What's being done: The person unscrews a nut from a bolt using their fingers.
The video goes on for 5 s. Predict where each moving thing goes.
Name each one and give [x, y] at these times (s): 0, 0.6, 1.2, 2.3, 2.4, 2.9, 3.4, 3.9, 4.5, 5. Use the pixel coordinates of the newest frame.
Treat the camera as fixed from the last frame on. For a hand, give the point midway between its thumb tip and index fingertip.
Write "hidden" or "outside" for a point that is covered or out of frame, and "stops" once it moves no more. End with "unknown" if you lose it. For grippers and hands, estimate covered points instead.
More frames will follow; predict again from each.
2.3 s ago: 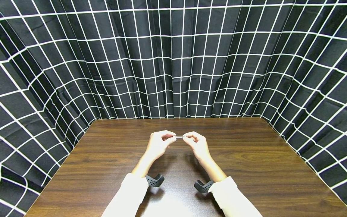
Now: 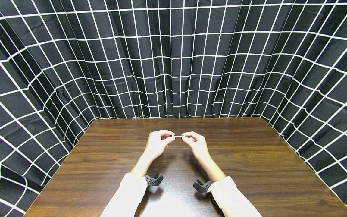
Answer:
silver bolt: [177, 136] [177, 136] [177, 136] [176, 137] [175, 138] [172, 143] [172, 148] [171, 149] stops
small silver nut: [183, 136] [183, 136] [183, 136] [183, 139] [183, 140] [183, 146] [184, 148] [185, 150] stops
left hand: [177, 137] [177, 136] [177, 136] [175, 138] [175, 138] [172, 142] [172, 147] [172, 149] [171, 151] [170, 152]
right hand: [186, 137] [186, 137] [186, 137] [185, 140] [185, 141] [185, 146] [187, 149] [187, 152] stops

